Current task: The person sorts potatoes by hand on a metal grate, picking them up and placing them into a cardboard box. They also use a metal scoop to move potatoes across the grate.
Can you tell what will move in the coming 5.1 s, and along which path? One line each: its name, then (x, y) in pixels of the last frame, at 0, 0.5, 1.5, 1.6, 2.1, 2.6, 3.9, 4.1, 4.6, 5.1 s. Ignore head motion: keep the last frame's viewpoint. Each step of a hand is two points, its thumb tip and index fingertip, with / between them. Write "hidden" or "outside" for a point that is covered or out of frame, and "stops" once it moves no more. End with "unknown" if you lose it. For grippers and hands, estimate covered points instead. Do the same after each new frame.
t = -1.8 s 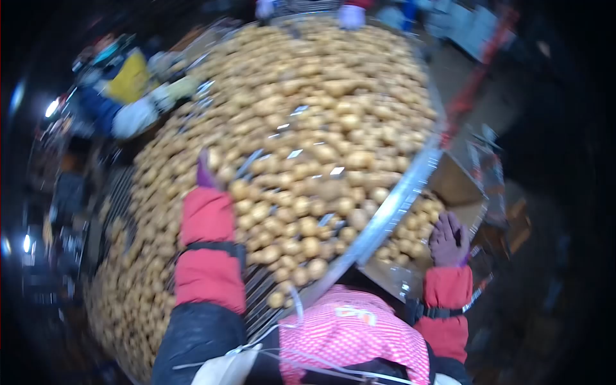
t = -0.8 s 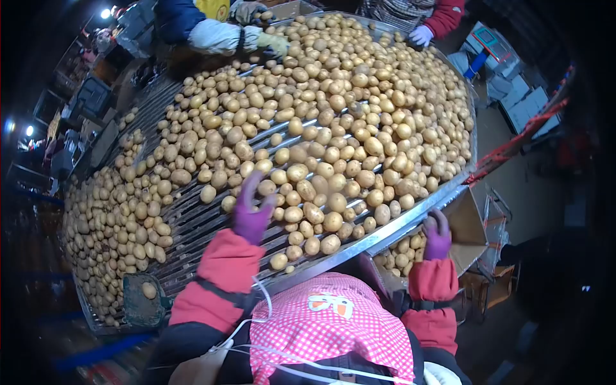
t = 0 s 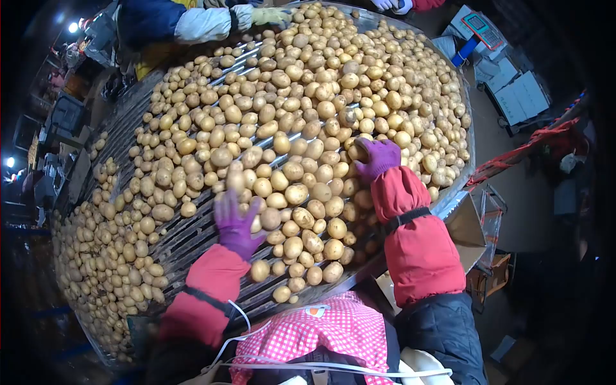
oval yellow potato: (359, 150) (444, 252) (424, 358) (414, 364) hidden hidden hidden hidden hidden hidden
left hand: (266, 233)/(262, 198) (277, 218)/(274, 190) (272, 216)/(268, 188) (277, 216)/(269, 188) (263, 298)/(258, 268) (300, 277)/(314, 266) (361, 116)/(355, 101) (357, 123)/(358, 103) (394, 202)/(401, 193) (340, 130)/(339, 103)
right hand: (355, 164)/(359, 141) (460, 256)/(454, 238) (429, 356)/(430, 351) (418, 360)/(427, 362) (427, 247)/(436, 231) (392, 196)/(402, 163) (416, 176)/(419, 157) (427, 171)/(436, 153) stops

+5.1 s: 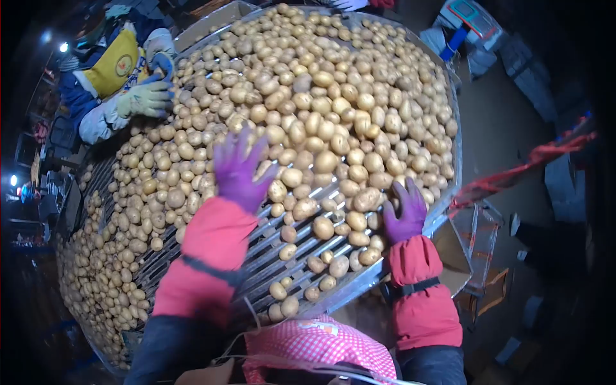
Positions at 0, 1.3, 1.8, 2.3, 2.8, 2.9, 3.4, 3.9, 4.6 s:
handful of small potatoes: hidden hidden hidden hidden (275, 246) (276, 257) (307, 291) (337, 322) hidden
handful of small potatoes: hidden hidden hidden hidden (303, 260) (294, 279) (242, 283) (393, 351) outside
left hand: (273, 169)/(268, 139) (244, 231)/(245, 210) (281, 227)/(294, 214) (275, 240)/(280, 225) (277, 251)/(277, 236) (272, 259)/(275, 243) (220, 272)/(244, 271) (340, 303)/(351, 310) (487, 291)/(475, 290)
right hand: (393, 202)/(399, 182) (329, 238)/(323, 211) (341, 219)/(335, 196) (336, 232)/(335, 221) (307, 252)/(305, 236) (282, 265)/(284, 245) (245, 297)/(247, 270) (407, 349)/(403, 335) outside

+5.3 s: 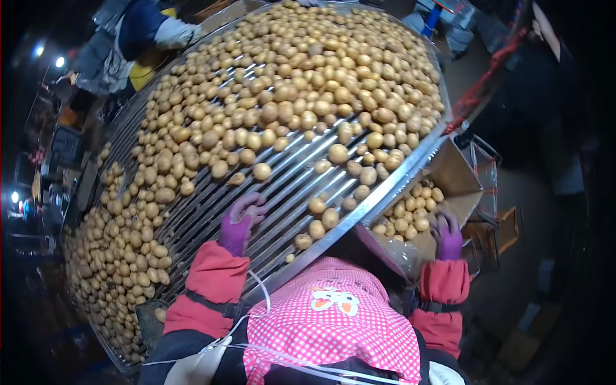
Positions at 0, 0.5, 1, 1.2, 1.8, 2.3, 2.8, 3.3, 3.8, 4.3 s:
handful of small yellow potatoes: hidden hidden hidden hidden hidden (366, 141) (368, 155) (398, 153) (340, 156) (337, 171)
pair of tan potatoes: hidden hidden hidden hidden hidden hidden hidden (325, 162) (287, 160) (283, 153)
left hand: (252, 210)/(255, 195) (279, 271)/(295, 258) (314, 213)/(327, 204) (259, 185)/(259, 165) (251, 190)/(248, 170) (335, 189)/(335, 179) (340, 180)/(342, 165) (327, 176)/(329, 161) (292, 150)/(290, 140) (284, 152)/(289, 138)
right hand: (441, 220)/(439, 212) (315, 243)/(303, 224) (351, 180)/(340, 166) (363, 152)/(360, 138) (374, 136)/(369, 122) (366, 145)/(365, 137) (371, 160)/(372, 155) (396, 144)/(392, 140) (340, 150)/(334, 146) (351, 155)/(331, 152)

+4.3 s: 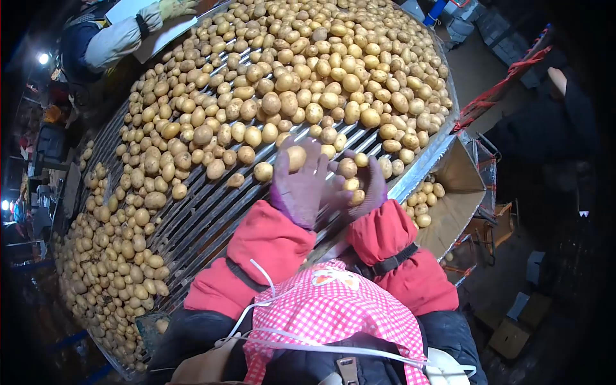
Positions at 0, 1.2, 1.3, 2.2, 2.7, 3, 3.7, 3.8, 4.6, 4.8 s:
handful of small yellow potatoes: (352, 176) (469, 251) (471, 252) (477, 206) (462, 231) (447, 317) hidden hidden hidden hidden
pair of tan potatoes: (295, 159) (455, 238) (449, 236) (441, 214) (434, 219) hidden hidden hidden hidden hidden
left hand: (299, 159)/(301, 140) (460, 214)/(465, 226) (452, 214)/(456, 223) (431, 195)/(444, 192) (397, 197)/(410, 192) (299, 172)/(316, 164) (204, 222)/(181, 205) (193, 235)/(171, 222) (206, 203)/(184, 198) (206, 202)/(183, 196)
right hand: (368, 159)/(346, 155) (484, 235)/(474, 229) (487, 238)/(477, 230) (487, 205)/(478, 188) (474, 225)/(468, 217) (457, 312)/(454, 308) (367, 182)/(367, 159) (366, 144)/(365, 121) (388, 109)/(389, 95) (285, 128)/(273, 107)

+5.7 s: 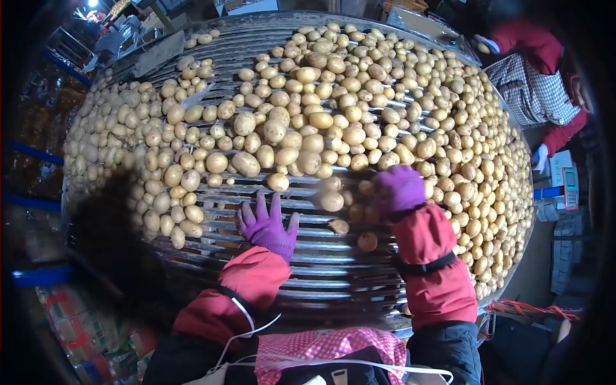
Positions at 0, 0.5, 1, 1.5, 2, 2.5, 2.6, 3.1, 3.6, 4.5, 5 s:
pair of large potatoes: hidden (392, 172) (447, 309) hidden hidden hidden hidden hidden hidden hidden hidden
pair of large yellow potatoes: hidden hidden hidden hidden hidden hidden hidden hidden (339, 159) (403, 211) (424, 349)
handful of large potatoes: hidden hidden hidden hidden hidden hidden hidden hidden (236, 163) (288, 172) (304, 204)
right hand: (377, 193)/(378, 177) (408, 183)/(409, 177) (458, 319)/(450, 292) (447, 336)/(458, 327) (431, 297)/(441, 286) (430, 300)/(441, 290) (432, 300)/(442, 291) (267, 155)/(259, 134) (332, 162)/(334, 149) (422, 200)/(410, 178) (438, 353)/(438, 332)

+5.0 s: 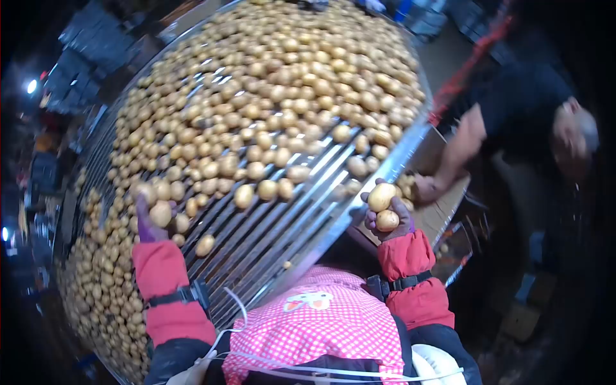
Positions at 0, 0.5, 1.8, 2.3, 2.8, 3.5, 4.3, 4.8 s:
handful of large potatoes: (157, 203) (350, 210) (434, 241) (471, 257) hidden hidden hidden hidden
left hand: (143, 193)/(160, 188) (333, 198)/(353, 188) (432, 226)/(428, 216) (284, 180)/(285, 165) (268, 188)/(266, 167) (261, 182)/(260, 165) (258, 203)/(254, 190) (191, 233)/(159, 214)
right hand: (400, 196)/(380, 181) (418, 230)/(414, 210) (421, 248)/(438, 226) (469, 255)/(477, 249) (437, 223)/(450, 210) (331, 128)/(317, 107) (236, 167)/(223, 162) (187, 148)/(175, 139)

